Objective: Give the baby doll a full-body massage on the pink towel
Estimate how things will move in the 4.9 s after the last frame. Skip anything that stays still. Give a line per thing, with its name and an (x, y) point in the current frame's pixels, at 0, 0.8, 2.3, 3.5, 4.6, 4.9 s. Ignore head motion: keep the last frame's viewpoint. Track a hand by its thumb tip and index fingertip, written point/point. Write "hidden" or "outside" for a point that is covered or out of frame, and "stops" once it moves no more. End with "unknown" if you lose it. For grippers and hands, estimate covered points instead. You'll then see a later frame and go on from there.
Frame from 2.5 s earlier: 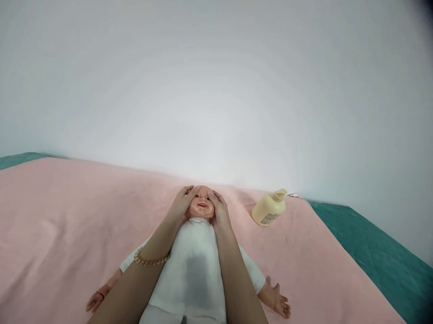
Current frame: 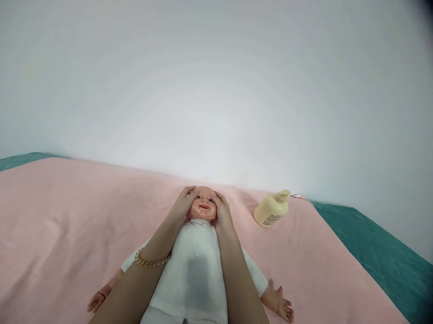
left hand: (200, 189)/(198, 188) (193, 190)/(195, 187) (201, 187)/(198, 188) (193, 188)/(178, 182) (201, 214)/(191, 194) (201, 212)/(190, 193)
right hand: (211, 193)/(214, 193) (212, 195)/(213, 192) (212, 194)/(215, 193) (214, 202)/(217, 194) (204, 214)/(216, 196) (205, 214)/(216, 196)

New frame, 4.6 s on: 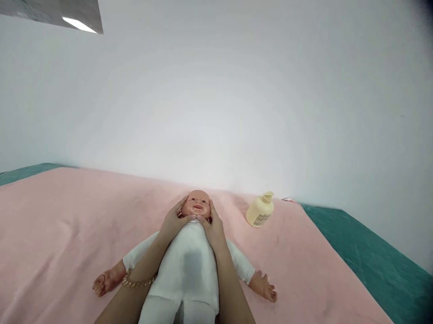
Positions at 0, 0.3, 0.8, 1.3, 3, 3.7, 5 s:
left hand: (197, 214)/(188, 197) (197, 213)/(188, 197) (190, 207)/(188, 196) (195, 214)/(186, 197) (189, 208)/(186, 196) (195, 213)/(187, 197) unknown
right hand: (199, 215)/(211, 199) (201, 214)/(211, 199) (208, 210)/(209, 200) (200, 213)/(210, 200) (206, 212)/(211, 199) (199, 215)/(210, 199) (210, 208)/(210, 199)

